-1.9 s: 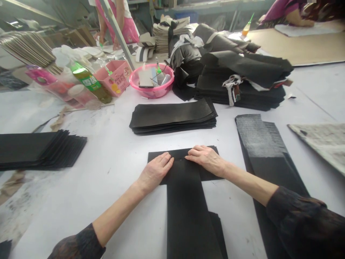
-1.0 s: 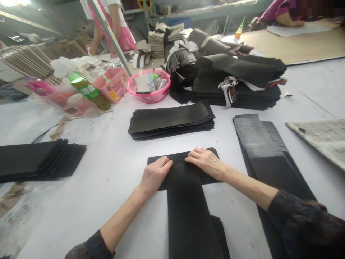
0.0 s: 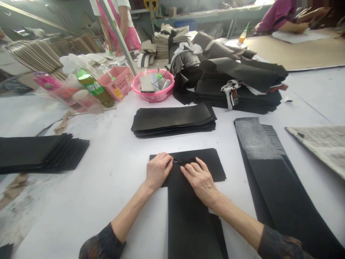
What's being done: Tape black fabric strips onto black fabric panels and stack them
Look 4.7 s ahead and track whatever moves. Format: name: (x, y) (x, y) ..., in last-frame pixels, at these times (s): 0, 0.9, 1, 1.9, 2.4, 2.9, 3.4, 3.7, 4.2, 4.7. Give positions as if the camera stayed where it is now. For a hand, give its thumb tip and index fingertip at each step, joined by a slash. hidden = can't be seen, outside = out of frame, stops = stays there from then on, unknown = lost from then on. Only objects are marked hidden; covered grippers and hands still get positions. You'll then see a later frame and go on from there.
left hand: (172, 160)/(173, 162) (173, 163)/(174, 162) (172, 163)/(173, 162) (169, 164)/(177, 160) (169, 164)/(176, 160) (169, 165)/(175, 162) (167, 167)/(175, 162) (165, 168)/(172, 163) stops
right hand: (187, 173)/(180, 169) (188, 173)/(182, 169) (190, 170)/(185, 165) (189, 164)/(184, 160) (189, 164)/(185, 160) (190, 163)/(186, 160) (192, 163)/(187, 160) (193, 162)/(189, 160) (196, 161)/(194, 161) (200, 157)/(199, 156)

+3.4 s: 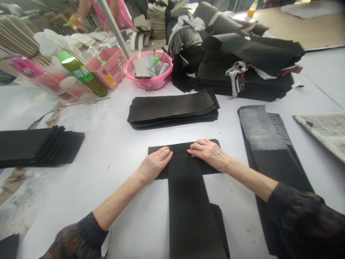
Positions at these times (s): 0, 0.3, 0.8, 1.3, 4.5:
left hand: (167, 159)/(175, 154) (165, 160)/(172, 155) (163, 161)/(170, 156) (163, 161)/(169, 156) (145, 200)/(147, 203)
right hand: (192, 155)/(188, 152) (194, 154)/(190, 151) (198, 153)/(195, 153) (202, 148)/(200, 148) (205, 197)/(213, 203)

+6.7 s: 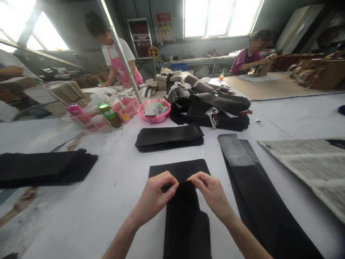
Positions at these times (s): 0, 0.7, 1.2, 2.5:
long black fabric strip: (182, 225) (184, 226) (187, 230) (191, 220)
left hand: (176, 185)/(176, 191) (183, 185)/(185, 190) (180, 187)/(182, 191) (185, 179)/(187, 184)
right hand: (192, 177)/(189, 182) (187, 184)/(187, 182) (194, 186)/(196, 190) (209, 175)/(210, 179)

